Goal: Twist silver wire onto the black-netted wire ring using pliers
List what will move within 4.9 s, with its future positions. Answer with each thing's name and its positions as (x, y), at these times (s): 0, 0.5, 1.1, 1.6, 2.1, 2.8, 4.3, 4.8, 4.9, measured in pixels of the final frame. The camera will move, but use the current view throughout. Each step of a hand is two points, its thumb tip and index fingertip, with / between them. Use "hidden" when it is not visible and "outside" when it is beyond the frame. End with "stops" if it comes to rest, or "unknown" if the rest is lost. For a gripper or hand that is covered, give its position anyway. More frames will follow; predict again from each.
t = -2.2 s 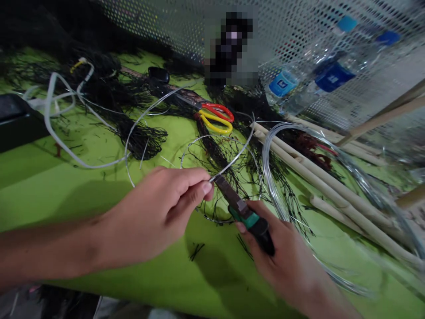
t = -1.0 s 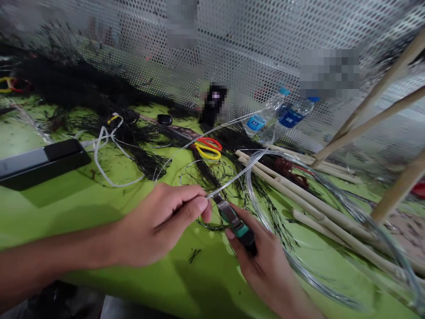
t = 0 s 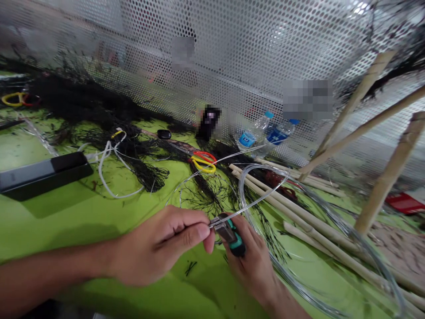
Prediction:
green and black pliers: (232, 237) (242, 227) (251, 230) (250, 237) (248, 237) (238, 227) (248, 231) (241, 237) (239, 238)
length of silver wire: (215, 223) (233, 206) (260, 204) (261, 208) (259, 207) (254, 203) (249, 201) (239, 214) (239, 214)
left hand: (214, 232)/(207, 255) (229, 216)/(217, 221) (245, 203)/(263, 200) (257, 216)/(268, 205) (253, 216)/(264, 202) (265, 214)/(253, 220) (248, 203)/(257, 219) (245, 217)/(247, 224) (242, 216)/(246, 222)
right hand: (232, 238)/(221, 215) (233, 223)/(229, 208) (243, 230)/(238, 209) (235, 241)/(231, 218) (231, 239)/(229, 218) (223, 224)/(227, 209) (229, 231)/(229, 215) (226, 237)/(228, 222) (227, 238)/(227, 224)

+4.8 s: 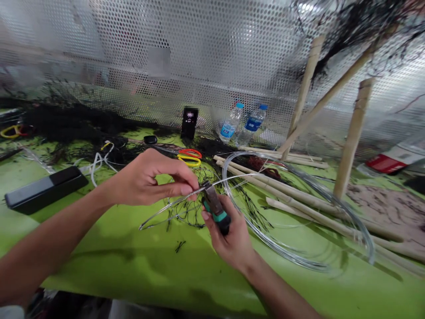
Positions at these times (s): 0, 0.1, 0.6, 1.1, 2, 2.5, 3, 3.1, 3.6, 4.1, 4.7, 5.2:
green and black pliers: (216, 211) (215, 211) (218, 212) (223, 209) (257, 182) (241, 222) (234, 201) stops
length of silver wire: (203, 188) (203, 188) (204, 191) (215, 180) (212, 134) (222, 152) (221, 147) (217, 145) (201, 155) (199, 153) (206, 146) (207, 158)
left hand: (194, 184)/(197, 189) (193, 184)/(195, 187) (194, 186)/(199, 193) (194, 187)/(212, 190) (201, 94)/(206, 100) (193, 140)/(193, 144) (195, 151)/(197, 154) (195, 151)/(197, 155) (190, 156)/(197, 156) (187, 156)/(189, 165) (197, 154)/(194, 158) (199, 161)/(192, 170)
right hand: (202, 212)/(203, 200) (203, 212)/(203, 202) (205, 212)/(204, 202) (207, 213)/(206, 208) (248, 173)/(244, 176) (219, 209)/(225, 216) (280, 204)/(282, 183) (227, 196)/(221, 175) (210, 156)/(203, 160) (206, 162)/(199, 159) (202, 135)/(205, 151) (201, 147)/(209, 165)

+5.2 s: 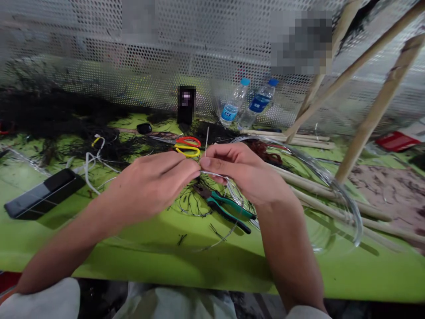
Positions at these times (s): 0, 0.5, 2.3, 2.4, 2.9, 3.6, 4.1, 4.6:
length of silver wire: (203, 170) (211, 183) (203, 188) (206, 188) (200, 182) (195, 199) stops
left hand: (193, 174)/(187, 181) (200, 183)/(193, 191) (194, 180)/(189, 192) (193, 181)/(190, 191) (187, 183)/(187, 185) (184, 199)/(185, 207) (181, 200)/(180, 208) (182, 198)/(180, 208)
right hand: (194, 162)/(205, 176) (208, 173)/(209, 178) (210, 199)/(210, 212) (209, 192)/(208, 193) (203, 179)/(201, 186) (194, 205)/(207, 207) (192, 204)/(199, 205) (202, 204)/(198, 203)

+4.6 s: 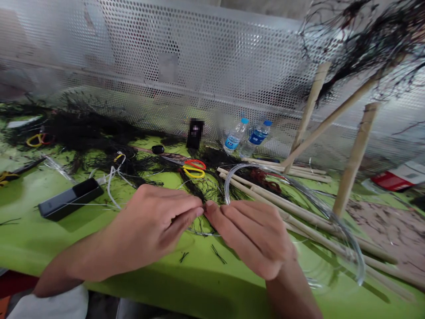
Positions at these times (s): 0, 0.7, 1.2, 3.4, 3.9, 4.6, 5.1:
length of silver wire: (204, 208) (207, 206) (207, 205) (209, 206) (206, 196) (196, 170) (209, 186)
left hand: (197, 207)/(193, 216) (197, 207)/(197, 206) (194, 207)/(195, 208) (192, 207)/(193, 211) (194, 200)/(196, 198) (158, 164)/(162, 165) (190, 181)/(199, 180)
right hand: (210, 215)/(206, 214) (212, 213)/(196, 204) (212, 209)/(211, 198) (207, 207)/(211, 214) (207, 204)/(199, 195) (229, 178)/(224, 183) (223, 184)/(215, 189)

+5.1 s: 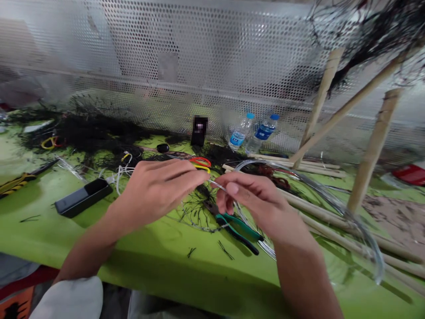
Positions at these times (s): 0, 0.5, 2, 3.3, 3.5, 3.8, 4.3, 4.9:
green and black pliers: (232, 225) (229, 223) (221, 218) (225, 216) stops
length of silver wire: (214, 183) (203, 176) (189, 198) (197, 197) (198, 190) (197, 191) (207, 189) (206, 187)
left hand: (195, 178)/(204, 177) (190, 171)/(190, 171) (186, 209)/(191, 197) (197, 195)/(195, 196) (199, 187)/(193, 192) (201, 187)/(190, 196) (200, 192)/(206, 185) (205, 186)/(201, 193)
right hand: (228, 181)/(219, 186) (230, 233)/(233, 218) (191, 209)/(192, 211) (200, 196)/(204, 215) (200, 194)/(203, 209) (200, 194)/(201, 207) (207, 192)/(211, 209) (209, 186)/(209, 200)

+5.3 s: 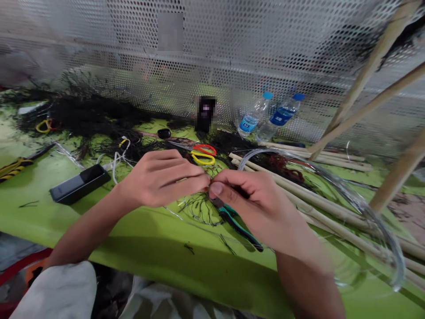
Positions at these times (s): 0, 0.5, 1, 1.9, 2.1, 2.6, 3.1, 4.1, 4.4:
length of silver wire: (210, 185) (207, 189) (206, 183) (210, 182) (208, 183) (203, 186) (203, 189) (214, 178) (214, 171)
left hand: (199, 185)/(205, 184) (199, 193)/(204, 188) (204, 181)/(195, 181) (189, 182)/(204, 177) (199, 180)/(202, 180) (196, 183)/(197, 182) (204, 196)/(194, 194) (197, 177)/(204, 181) (201, 177)/(211, 175)
right hand: (206, 181)/(219, 204) (205, 186)/(209, 205) (208, 183)/(213, 203) (211, 182)/(220, 203) (209, 180)/(217, 200) (198, 184)/(214, 205) (200, 190)/(209, 209) (212, 175)/(223, 196) (211, 173)/(223, 194)

